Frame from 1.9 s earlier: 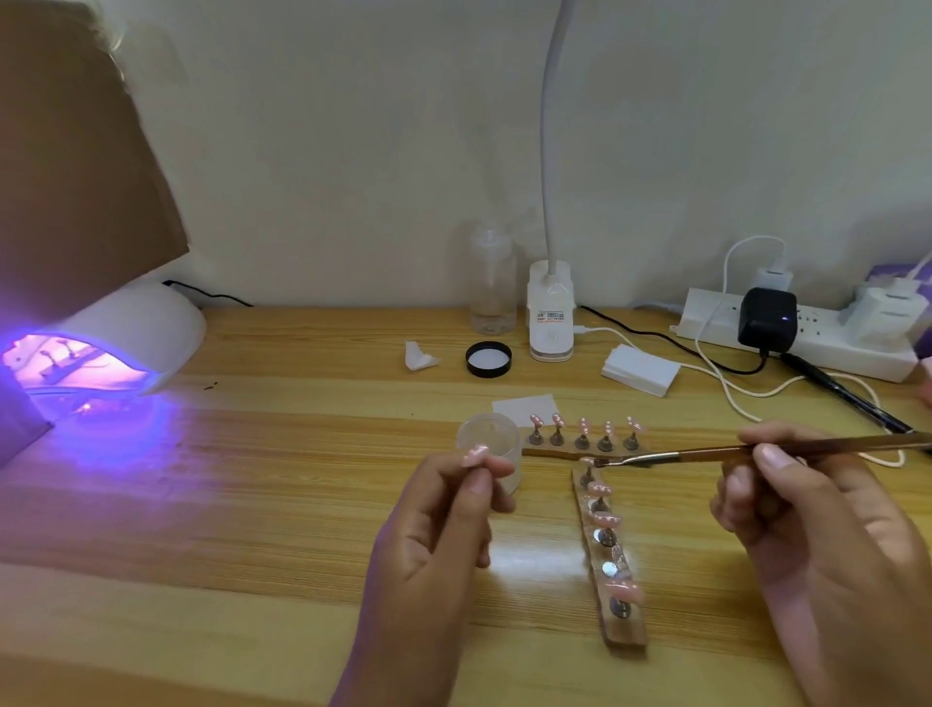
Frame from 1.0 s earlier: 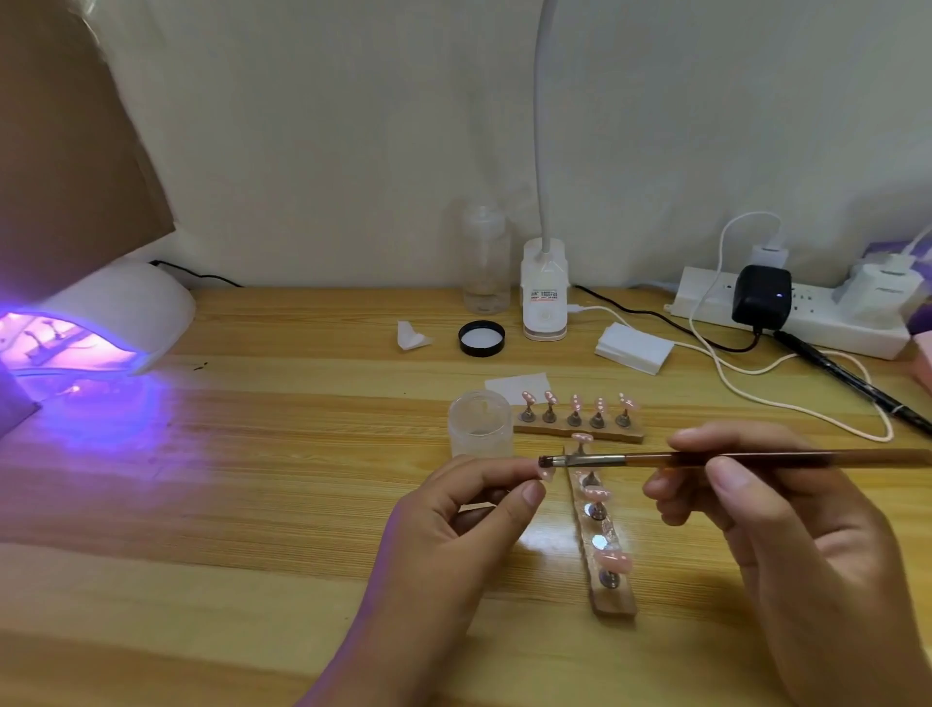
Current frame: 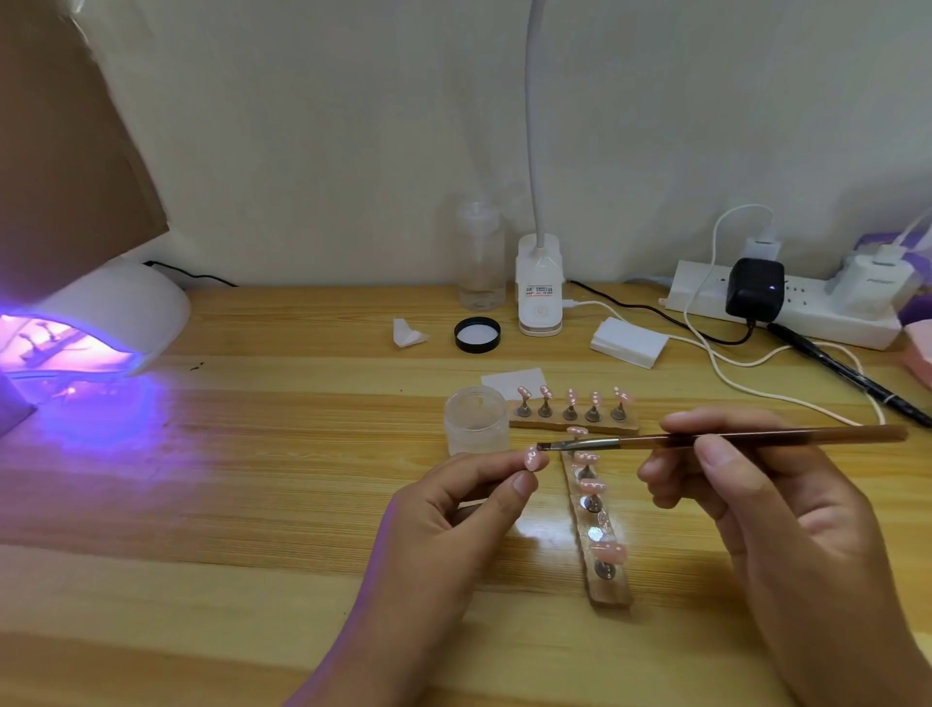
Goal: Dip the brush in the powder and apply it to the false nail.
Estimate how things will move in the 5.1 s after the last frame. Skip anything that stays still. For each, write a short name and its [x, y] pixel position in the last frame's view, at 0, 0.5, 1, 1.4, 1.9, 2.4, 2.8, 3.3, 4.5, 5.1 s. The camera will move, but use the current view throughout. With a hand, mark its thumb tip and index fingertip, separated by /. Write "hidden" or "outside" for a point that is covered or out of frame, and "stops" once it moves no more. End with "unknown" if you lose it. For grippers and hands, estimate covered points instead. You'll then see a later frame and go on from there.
brown-handled nail brush: [722, 439] [707, 454] [731, 449] [748, 463] [737, 454] [743, 455] [754, 444] [738, 453] [723, 465] [716, 434]
pink dotted false nail on metal stand: [534, 458] [532, 462] [539, 469] [542, 473] [543, 474] [545, 476] [555, 477] [550, 473] [541, 467] [551, 476]
left hand: [534, 482]/[548, 446] [528, 480]/[541, 459] [530, 485]/[550, 472] [534, 486]/[549, 478] [534, 485]/[553, 480] [539, 489]/[551, 485] [555, 486]/[562, 487] [543, 495]/[559, 470] [549, 489]/[545, 478] [553, 500]/[549, 483]
right hand: [724, 437]/[663, 421] [729, 464]/[657, 445] [692, 457]/[658, 440] [734, 467]/[684, 460] [705, 456]/[662, 439] [728, 464]/[677, 448] [750, 451]/[700, 445] [738, 454]/[672, 442] [727, 473]/[677, 474] [715, 437]/[694, 423]

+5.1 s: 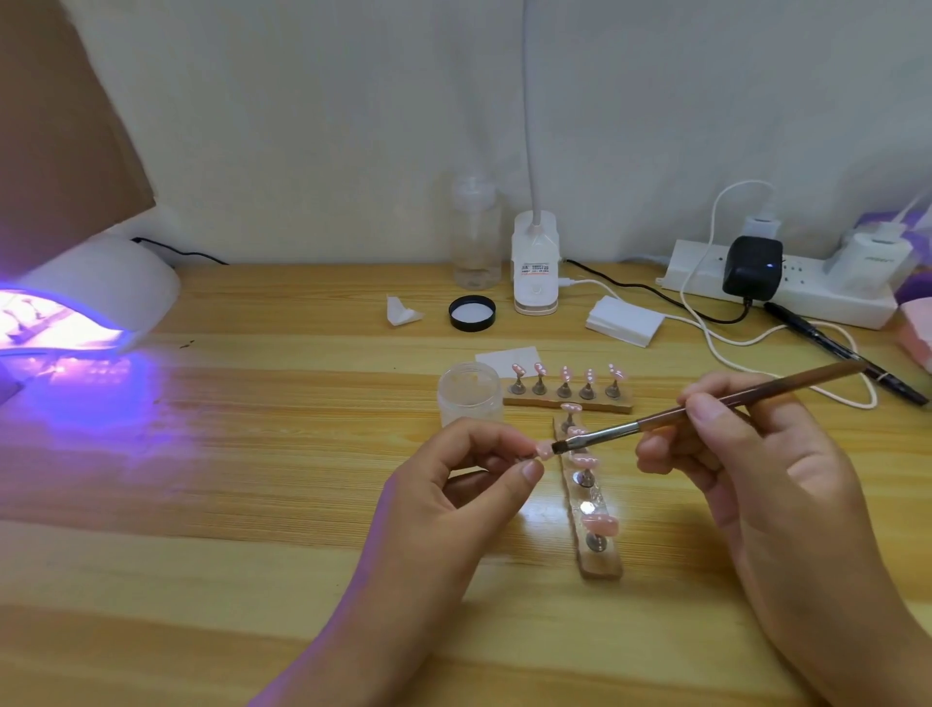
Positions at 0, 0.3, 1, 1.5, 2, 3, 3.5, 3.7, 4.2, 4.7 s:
brown-handled nail brush: [709, 405] [712, 403] [735, 413] [737, 406] [748, 394] [763, 389] [729, 390] [722, 397] [701, 421] [639, 437]
small frosted jar: [470, 394] [470, 394] [470, 394] [470, 394] [470, 394] [470, 394] [470, 394] [465, 401] [497, 405] [530, 418]
pink dotted false nail on metal stand: [543, 449] [547, 456] [541, 456] [542, 441] [576, 453] [598, 481] stops
large pink dotted false nail on metal stand: [600, 523] [600, 523] [600, 523] [600, 523] [600, 523] [617, 543] [461, 386] [394, 390] [451, 410] [477, 423]
left hand: [545, 472]/[541, 456] [548, 473]/[541, 460] [557, 463]/[538, 456] [545, 469]/[537, 454] [587, 475]/[587, 461] [626, 537]/[595, 545] [476, 404]/[480, 386] [402, 392]/[430, 386] [451, 421]/[477, 413] [483, 444]/[508, 435]
right hand: [709, 407]/[688, 395] [707, 407]/[690, 392] [730, 423]/[696, 404] [696, 407]/[696, 400] [712, 387]/[722, 387] [747, 391]/[717, 369] [720, 379]/[676, 367] [723, 405]/[670, 366] [682, 428]/[645, 403] [616, 446]/[573, 435]

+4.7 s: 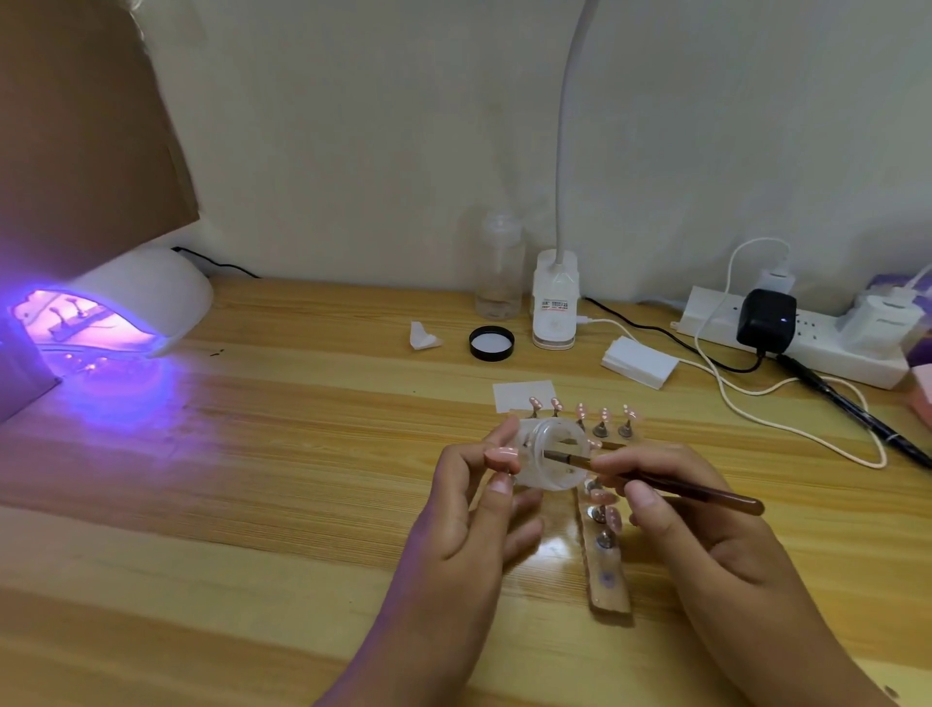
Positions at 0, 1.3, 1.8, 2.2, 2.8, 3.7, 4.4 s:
brown-handled nail brush: [654, 481] [684, 445] [683, 445] [732, 444] [725, 446] [722, 464] [736, 468]
small frosted jar: [549, 453] [511, 441] stops
large pink dotted false nail on metal stand: [501, 455] [470, 440] [472, 438] [548, 480] [563, 489] [553, 480] [552, 478]
left hand: [504, 476]/[528, 469] [473, 451]/[497, 436] [491, 459]/[508, 435] [566, 504]/[567, 484] [561, 499]/[573, 489] [551, 503]/[567, 488] [549, 502]/[564, 486]
right hand: [632, 488]/[591, 474] [697, 457]/[648, 416] [707, 434]/[653, 416] [737, 445]/[715, 431] [738, 438]/[707, 438] [698, 461]/[691, 459] [694, 466]/[694, 460]

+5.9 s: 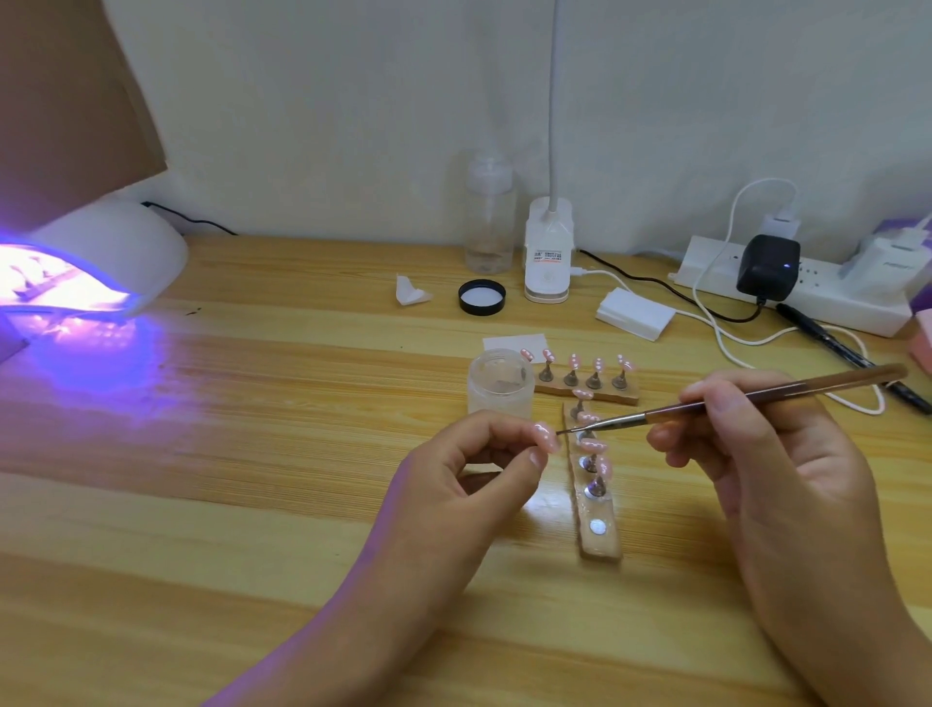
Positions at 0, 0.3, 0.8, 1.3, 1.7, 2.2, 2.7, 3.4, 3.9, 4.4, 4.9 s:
brown-handled nail brush: [732, 402] [726, 410] [743, 402] [728, 413] [745, 401] [751, 414] [746, 412] [736, 407] [746, 400] [735, 413] [742, 400]
large pink dotted false nail on metal stand: [545, 436] [551, 436] [547, 429] [550, 436] [557, 448] [560, 452] [556, 440] [550, 434] [548, 433] [558, 444] [554, 440]
left hand: [546, 455]/[562, 454] [551, 451]/[563, 449] [540, 443]/[563, 429] [543, 447]/[566, 436] [547, 461]/[567, 458] [551, 464]/[566, 460] [550, 443]/[563, 448] stops
right hand: [735, 394]/[689, 393] [732, 402]/[681, 405] [725, 391]/[677, 393] [724, 399]/[665, 411] [728, 389]/[688, 403] [735, 407]/[698, 426] [727, 399]/[701, 426] [722, 397]/[670, 407] [742, 385]/[679, 395] [726, 399]/[672, 422] [735, 380]/[673, 389]

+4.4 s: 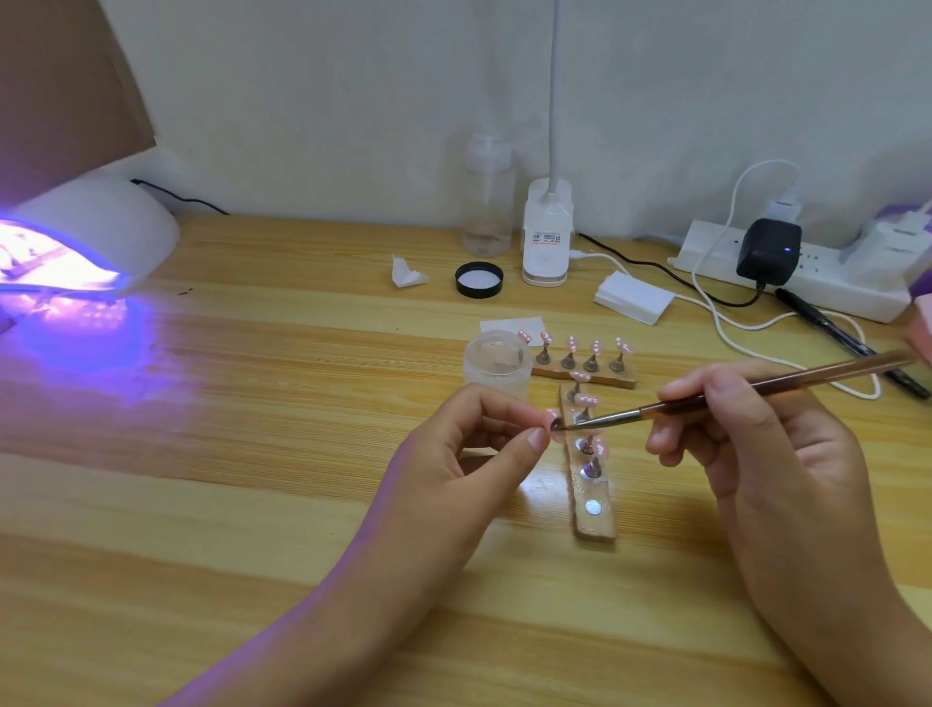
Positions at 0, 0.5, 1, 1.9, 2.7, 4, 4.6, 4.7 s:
brown-handled nail brush: [734, 392] [741, 380] [739, 385] [748, 375] [741, 371] [750, 368] [760, 377] [750, 381]
large pink dotted false nail on metal stand: [555, 424] [551, 420] [554, 419] [609, 496] [670, 646] stops
small pink dotted false nail on metal stand: [580, 376] [580, 376] [580, 376] [580, 376] [580, 376] [541, 395] [438, 346] [443, 355]
left hand: [546, 437]/[551, 430] [549, 432]/[555, 429] [560, 438]/[558, 431] [608, 505]/[615, 489] [571, 495]/[594, 404] [565, 427]/[575, 410] [454, 355]/[468, 343] [458, 363]/[474, 355]
right hand: [726, 378]/[670, 401] [735, 359]/[672, 369] [740, 349]/[686, 391] [755, 344]/[718, 366] [749, 344]/[712, 361] [753, 349]/[701, 356] [725, 385]/[706, 357] [710, 390]/[691, 356]

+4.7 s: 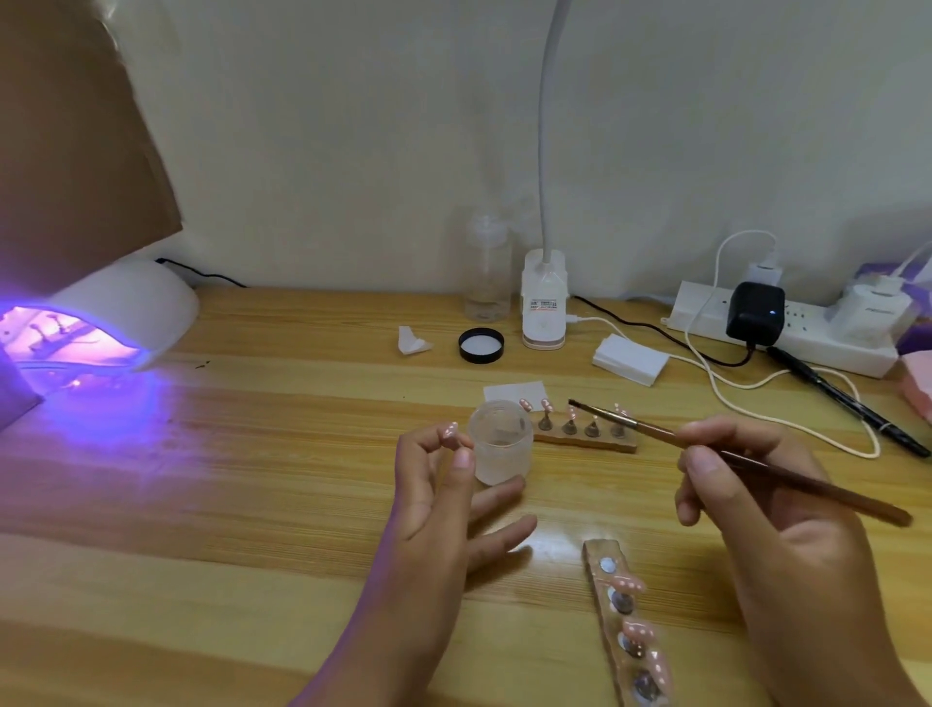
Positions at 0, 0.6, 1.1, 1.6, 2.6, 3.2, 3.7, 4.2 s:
brown-handled nail brush: [740, 461] [701, 479] [677, 492] [713, 479] [704, 479] [695, 460] [703, 458] [735, 453]
small frosted jar: [499, 442] [528, 443] [562, 474] [527, 455] [522, 453] [524, 451] [513, 446] [514, 442]
small pink dotted false nail on metal stand: [449, 431] [477, 441] [502, 453] [472, 444] [470, 444] [473, 442] [459, 439] [563, 495]
left hand: [462, 444]/[477, 434] [485, 466]/[507, 449] [511, 480]/[533, 467] [480, 455]/[499, 444] [477, 457]/[498, 445] [477, 455]/[499, 449] [479, 445]/[490, 449] [572, 528]/[571, 504]
right hand: [703, 469]/[683, 435] [649, 486]/[629, 468] [639, 489]/[592, 478] [682, 484]/[643, 481] [681, 488]/[641, 484] [687, 460]/[642, 428] [722, 450]/[658, 452] [699, 451]/[717, 453]

